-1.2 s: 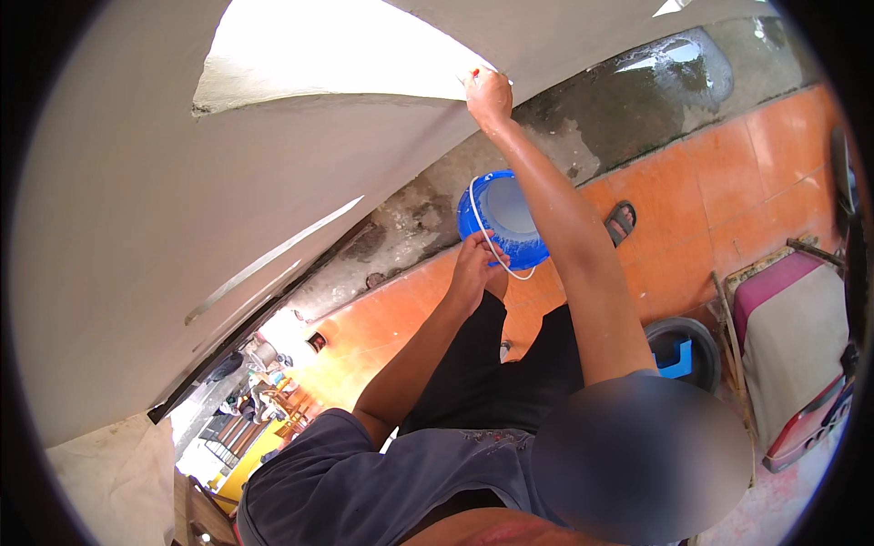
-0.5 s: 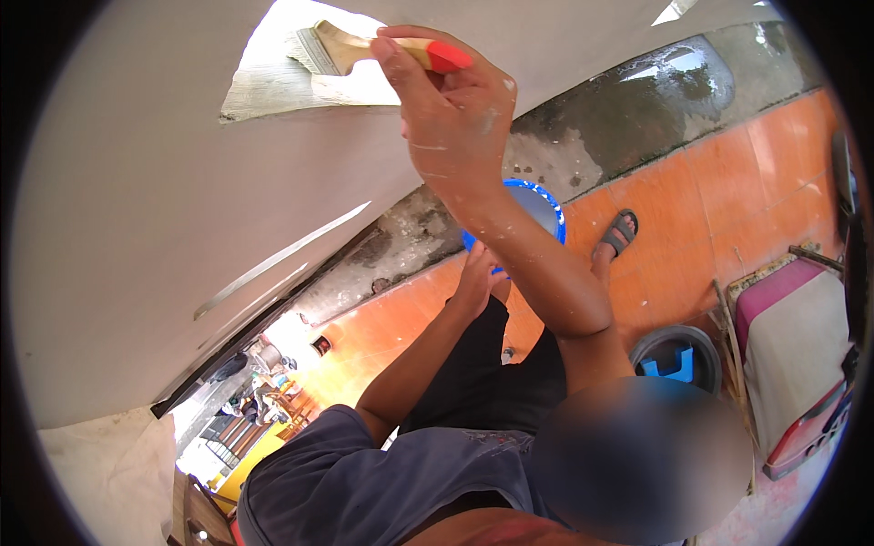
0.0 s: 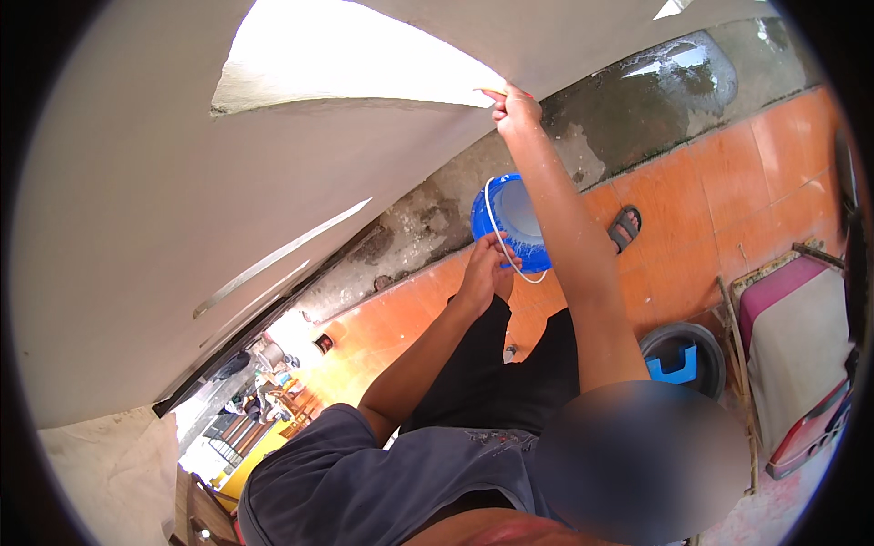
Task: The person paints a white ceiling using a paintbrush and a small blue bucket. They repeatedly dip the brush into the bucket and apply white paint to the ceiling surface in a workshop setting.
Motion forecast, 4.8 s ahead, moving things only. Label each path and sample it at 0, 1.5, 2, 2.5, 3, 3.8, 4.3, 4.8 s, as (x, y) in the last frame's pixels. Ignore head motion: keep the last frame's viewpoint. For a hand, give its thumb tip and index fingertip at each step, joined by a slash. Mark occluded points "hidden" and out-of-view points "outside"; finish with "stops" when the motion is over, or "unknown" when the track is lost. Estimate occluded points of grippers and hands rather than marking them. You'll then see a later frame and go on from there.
blue paint bucket: (513, 224) (517, 234) (492, 235) (490, 238) (502, 233) (511, 228) stops
wooden paintbrush with red tip: (485, 93) (415, 56) (364, 74) (318, 36) (424, 66) (490, 87) (488, 102) (496, 106)
right hand: (505, 81)/(499, 84) (481, 51)/(466, 62) (423, 49)/(417, 55) (378, 22)/(377, 25) (455, 60)/(447, 59) (483, 88)/(490, 86) (496, 104)/(497, 96) (508, 110)/(492, 103)

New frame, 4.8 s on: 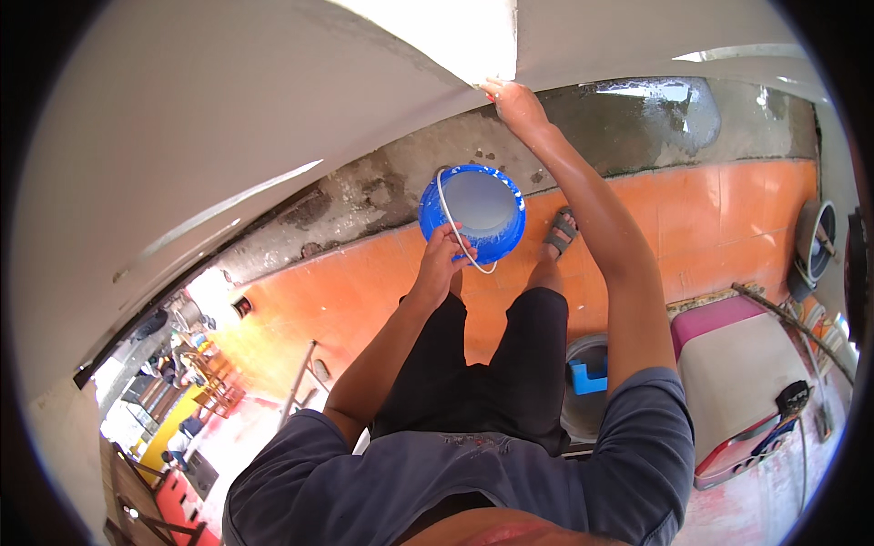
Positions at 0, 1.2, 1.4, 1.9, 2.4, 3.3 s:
blue paint bucket: (472, 214) (460, 260) (454, 259) (465, 269) (457, 286) (409, 380)
wooden paintbrush with red tip: (486, 90) (491, 74) (490, 71) (494, 63) (580, 123) (600, 247)
left hand: (455, 245)/(461, 226) (453, 286)/(455, 272) (446, 289)/(449, 273) (455, 295)/(458, 279) (450, 308)/(452, 289) (384, 386)/(399, 356)
right hand: (497, 97)/(482, 86) (496, 78)/(487, 70) (495, 72)/(487, 63) (500, 66)/(490, 58) (588, 132)/(590, 121) (615, 286)/(612, 282)

